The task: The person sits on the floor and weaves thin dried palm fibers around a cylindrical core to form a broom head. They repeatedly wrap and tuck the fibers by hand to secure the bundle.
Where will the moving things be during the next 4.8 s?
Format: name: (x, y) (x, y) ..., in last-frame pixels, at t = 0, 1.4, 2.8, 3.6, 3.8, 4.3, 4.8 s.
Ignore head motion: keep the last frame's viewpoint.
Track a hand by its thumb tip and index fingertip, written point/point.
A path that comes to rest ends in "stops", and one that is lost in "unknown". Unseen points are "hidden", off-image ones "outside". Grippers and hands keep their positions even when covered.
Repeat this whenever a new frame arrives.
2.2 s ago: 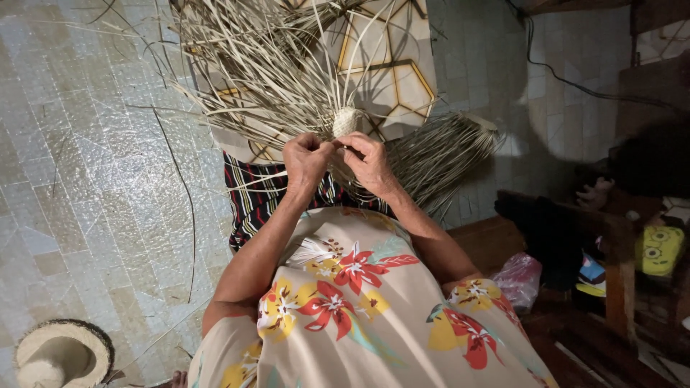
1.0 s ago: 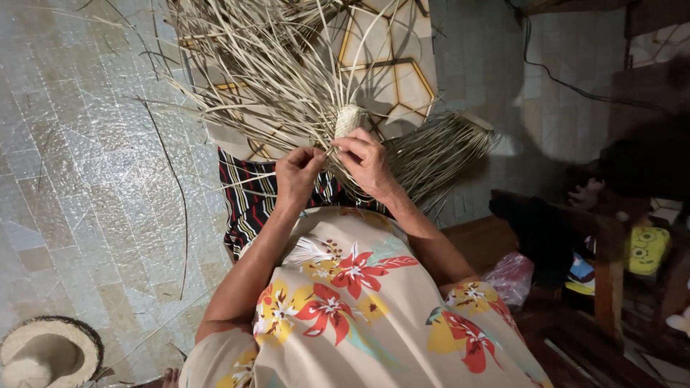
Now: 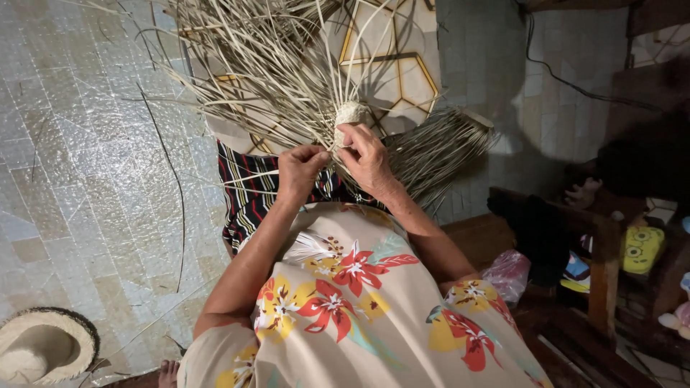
right hand: (338, 149)/(337, 129) (340, 164)/(342, 165) (328, 143)/(328, 140) (341, 169)/(341, 164) (351, 168)/(354, 165) (344, 164)/(342, 161) (324, 139)/(321, 137)

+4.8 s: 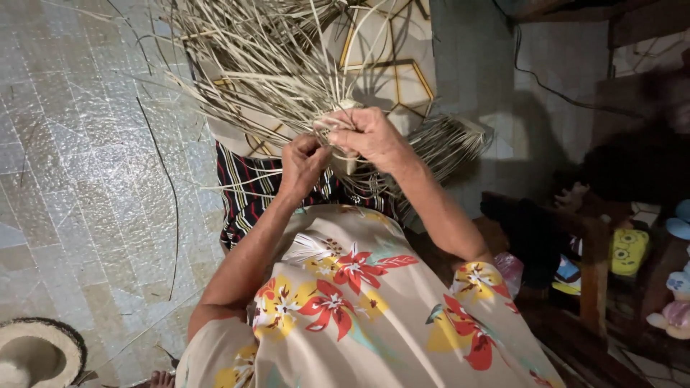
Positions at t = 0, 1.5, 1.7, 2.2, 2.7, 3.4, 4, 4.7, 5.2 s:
woven palm fiber broom head: (345, 123) (347, 124) (347, 126) (349, 123) (339, 125) (342, 122) (349, 122) (359, 122) (362, 120)
left hand: (329, 149)/(327, 155) (332, 148)/(331, 155) (335, 147)/(334, 154) (335, 150)/(332, 152) (333, 148)/(330, 154) (332, 141)/(330, 154) (335, 129)/(330, 144) (290, 58)/(289, 62) outside
right hand: (328, 138)/(325, 136) (345, 153)/(359, 157) (348, 152)/(355, 165) (348, 147)/(341, 143) (340, 143)/(352, 142) (341, 152)/(345, 144) (499, 127)/(567, 103) (350, 166)/(372, 181) (358, 163)/(372, 140)

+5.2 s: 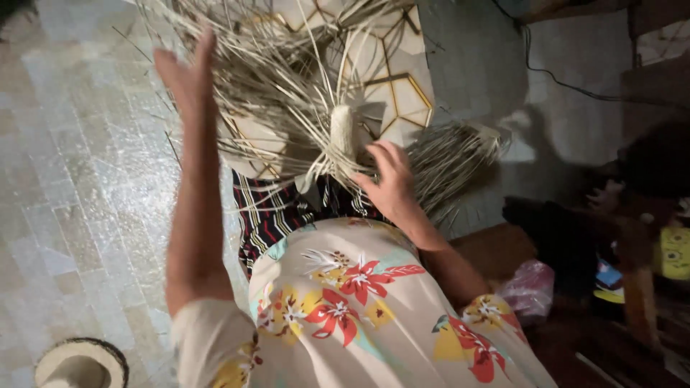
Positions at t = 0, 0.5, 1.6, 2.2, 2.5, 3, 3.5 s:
woven palm fiber broom head: (342, 131) (355, 165) (355, 165) (355, 165) (355, 165) (381, 162) (374, 164)
left hand: (206, 31)/(158, 39) (225, 200)/(202, 201) (265, 212)/(263, 210) (278, 222)/(276, 225) (323, 245)/(328, 241) (339, 174)/(339, 170) (350, 165)/(345, 176)
right hand: (353, 174)/(365, 151) (330, 226)/(323, 210) (325, 246)/(324, 245) (343, 235)/(333, 233) (354, 243)/(345, 238) (369, 178)/(370, 171) (364, 179)/(365, 179)

